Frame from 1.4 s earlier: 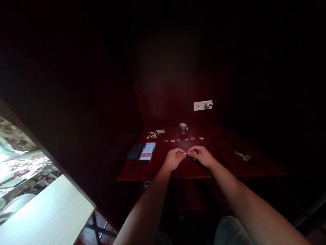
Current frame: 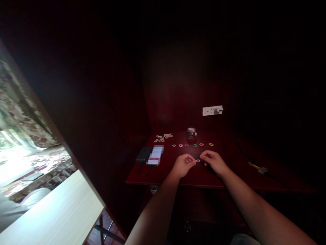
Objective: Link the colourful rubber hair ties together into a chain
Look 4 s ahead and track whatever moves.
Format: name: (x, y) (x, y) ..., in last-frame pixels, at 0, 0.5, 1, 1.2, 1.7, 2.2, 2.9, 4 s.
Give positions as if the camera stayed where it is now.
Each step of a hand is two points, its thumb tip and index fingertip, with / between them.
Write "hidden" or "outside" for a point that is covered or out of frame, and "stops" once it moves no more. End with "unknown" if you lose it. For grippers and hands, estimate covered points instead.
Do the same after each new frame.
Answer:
right hand: (200, 156)/(201, 159) (198, 160)/(198, 161) (199, 158)/(199, 159) (200, 158)/(201, 158) (197, 162)/(197, 163) stops

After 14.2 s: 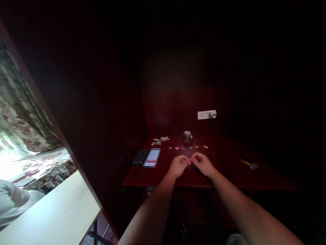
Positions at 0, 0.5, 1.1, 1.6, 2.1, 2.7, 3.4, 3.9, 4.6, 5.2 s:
small pink hair tie: (191, 161) (189, 160) (190, 161) (190, 162) (189, 161) (190, 161) (189, 160) (183, 153) (181, 143) (181, 143)
left hand: (190, 160)/(190, 162) (190, 161)/(188, 161) (189, 161)/(189, 161) (188, 160)/(189, 160) (190, 161)/(190, 161) (189, 160)/(188, 160) (188, 160)/(187, 160) (183, 153)/(182, 155) (181, 143)/(180, 143) (181, 144)/(181, 143)
right hand: (190, 160)/(192, 160) (190, 160)/(190, 161) (190, 161)/(190, 162) (190, 162)/(190, 163) (189, 162)/(190, 165) (190, 161)/(191, 163) (191, 160)/(192, 164) (182, 154)/(185, 158) (181, 141)/(183, 144) (181, 144)/(181, 143)

